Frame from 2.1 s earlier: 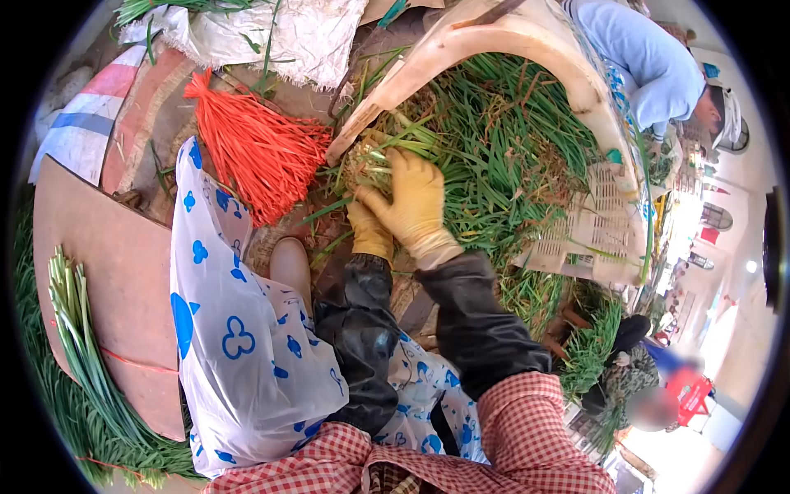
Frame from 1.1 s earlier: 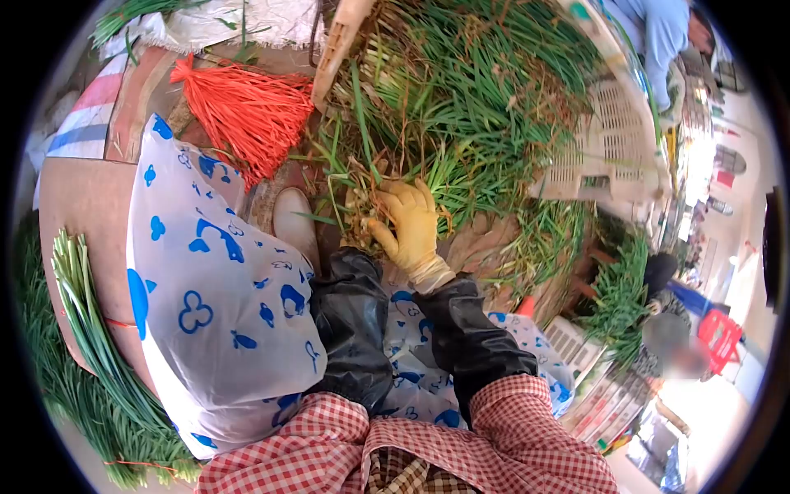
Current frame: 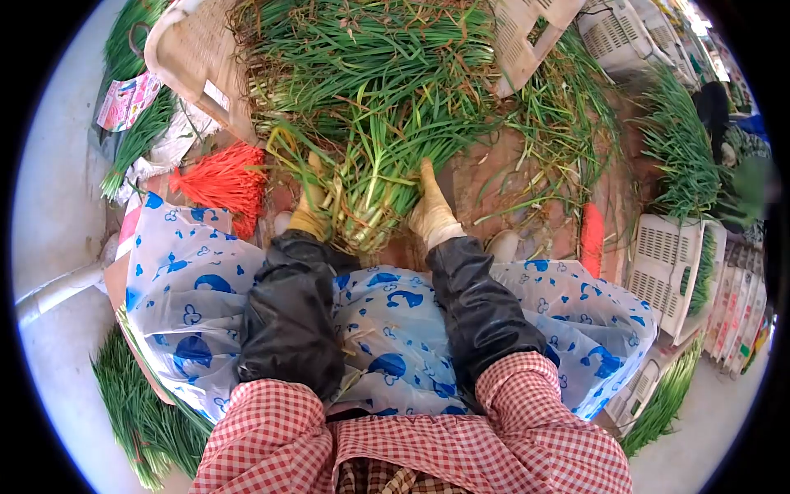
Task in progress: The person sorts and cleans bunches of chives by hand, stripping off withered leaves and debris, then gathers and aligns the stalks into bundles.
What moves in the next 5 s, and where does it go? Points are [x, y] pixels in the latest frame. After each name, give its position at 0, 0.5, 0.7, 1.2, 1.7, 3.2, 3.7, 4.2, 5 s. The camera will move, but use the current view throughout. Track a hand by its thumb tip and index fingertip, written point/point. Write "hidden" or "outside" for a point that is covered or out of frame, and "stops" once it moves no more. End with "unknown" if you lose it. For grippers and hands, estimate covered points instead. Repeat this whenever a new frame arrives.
bunch of long green chives: [385, 173] [414, 160] [447, 163] [499, 176] [606, 59] [502, 145] [486, 171] [490, 168] [407, 171]
left hand: [319, 153]/[335, 157] [417, 164]/[411, 179] [448, 205]/[424, 202] [479, 222]/[452, 181] [522, 234]/[519, 164] [469, 166]/[486, 124] [425, 187]/[450, 163] [462, 264]/[481, 173] [450, 191]/[465, 164]
right hand: [429, 157]/[406, 165] [443, 154]/[423, 165] [468, 175]/[447, 174] [513, 191]/[480, 173] [548, 182]/[541, 152] [439, 228]/[466, 146] [450, 212]/[483, 161] [421, 238]/[476, 132] [526, 167]/[539, 149]

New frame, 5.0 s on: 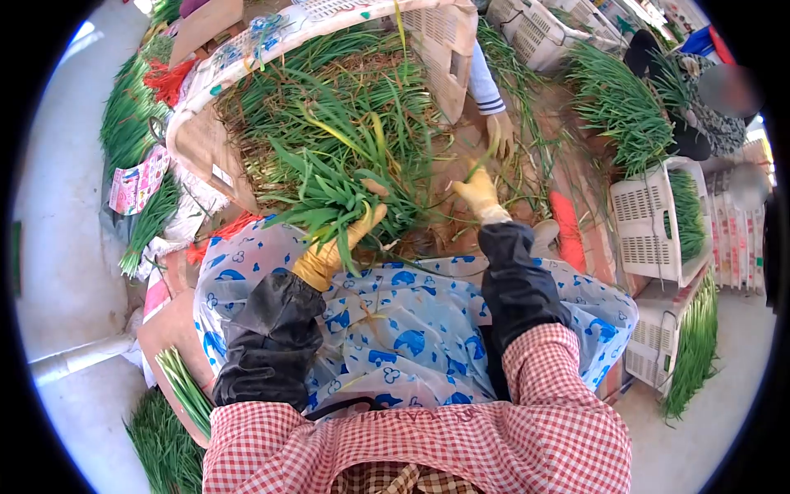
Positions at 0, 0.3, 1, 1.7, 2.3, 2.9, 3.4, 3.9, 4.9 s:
bunch of long green chives: [343, 198] [383, 199] [384, 221] [363, 209] [418, 209] [534, 165] [462, 218] [436, 252] [412, 240]
left hand: [366, 201]/[375, 187] [383, 205]/[383, 169] [367, 214]/[387, 207] [353, 200]/[367, 185] [210, 281]/[201, 278] [133, 297]/[135, 280] [410, 221]/[453, 223] [434, 260]/[451, 269] [414, 282]/[416, 289]
right hand: [458, 181]/[466, 165] [402, 180]/[384, 168] [351, 145]/[347, 113] [336, 255]/[341, 218] [426, 170]/[431, 167] [578, 87]/[558, 101] [434, 276]/[437, 242] [485, 255]/[481, 247] [472, 168]/[485, 159]

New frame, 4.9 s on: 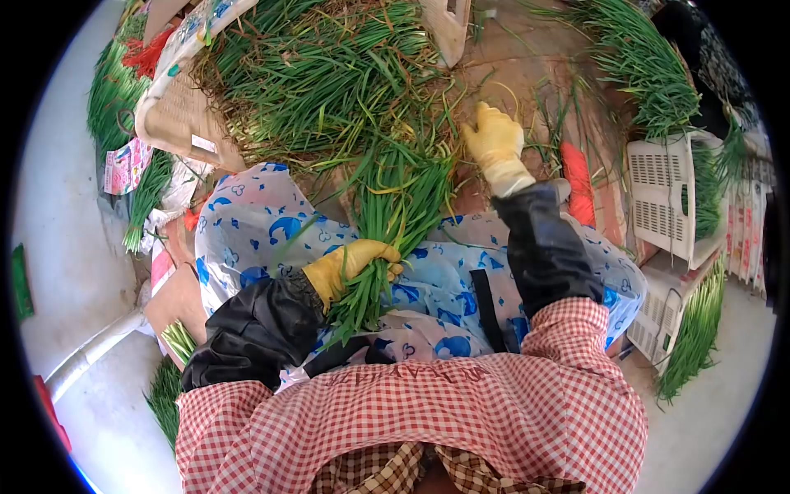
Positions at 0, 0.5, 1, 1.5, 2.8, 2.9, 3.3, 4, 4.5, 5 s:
bunch of long green chives: [395, 210] [424, 189] [456, 218] [458, 168] [280, 269] [270, 263] [254, 325] [270, 324] [275, 311] [270, 322]
left hand: [398, 255]/[399, 263] [403, 221]/[424, 240] [446, 239]/[456, 245] [349, 338]/[346, 309] [207, 372]/[201, 327] [170, 356]/[168, 304] [168, 403]/[151, 376] [200, 396]/[178, 371] [200, 388]/[181, 363] [212, 392]/[185, 368]
right hand: [465, 125]/[481, 114] [419, 238]/[400, 202] [500, 195]/[490, 195] [527, 147]/[481, 132] [340, 258]/[331, 239] [362, 234]/[358, 223] [489, 195]/[494, 192] [314, 283]/[324, 257] [501, 162]/[507, 160] [289, 362]/[284, 336]

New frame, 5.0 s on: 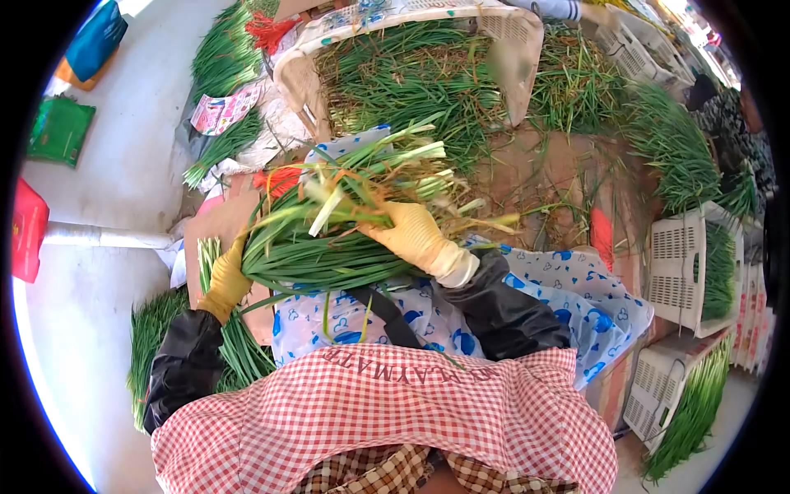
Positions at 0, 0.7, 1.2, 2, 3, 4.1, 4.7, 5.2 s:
bunch of long green chives: [346, 222] [381, 209] [373, 213] [343, 217] [335, 228] [629, 154] [431, 218] [365, 230]
left hand: [253, 262]/[250, 222] [299, 241]/[284, 198] [290, 263]/[288, 242] [273, 256]/[293, 254] [270, 281]/[270, 267] [605, 44]/[611, 48] [295, 281]/[293, 286] [271, 300]/[272, 302]
right hand: [367, 225]/[370, 209] [425, 172]/[439, 166] [534, 115]/[527, 130] [450, 136]/[440, 135] [555, 156]/[552, 159] [544, 201]/[539, 201] [479, 164]/[464, 172] [572, 144]/[563, 150]

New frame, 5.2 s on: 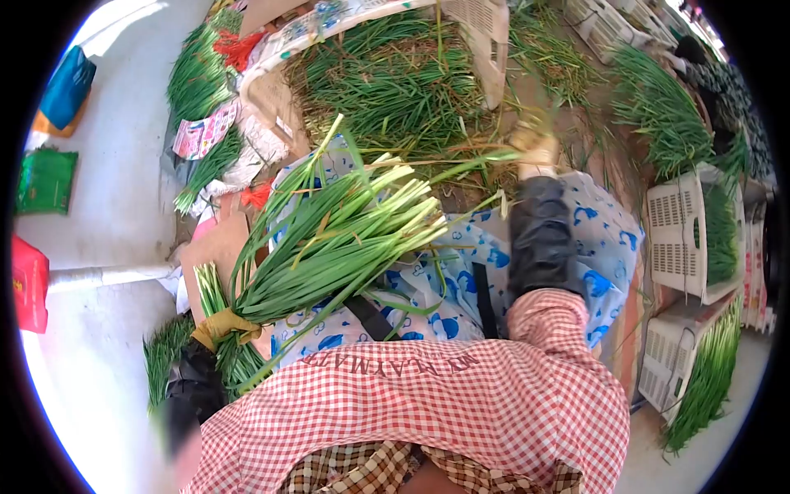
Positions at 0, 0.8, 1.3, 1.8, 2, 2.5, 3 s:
bunch of long green chives: [339, 245] [343, 264] [349, 270] [356, 268] [353, 266] [351, 256] [310, 237]
left hand: [257, 329]/[259, 330] [265, 342]/[265, 333] [268, 345]/[268, 339] [278, 339]/[277, 333] [278, 352]/[280, 338] [304, 350]/[306, 345] [307, 351]/[312, 349]
right hand: [544, 120]/[537, 128] [338, 157]/[349, 169] [489, 127]/[503, 128] [358, 113]/[353, 123] [442, 76]/[438, 83] [368, 131]/[362, 135] [390, 207]/[384, 195]

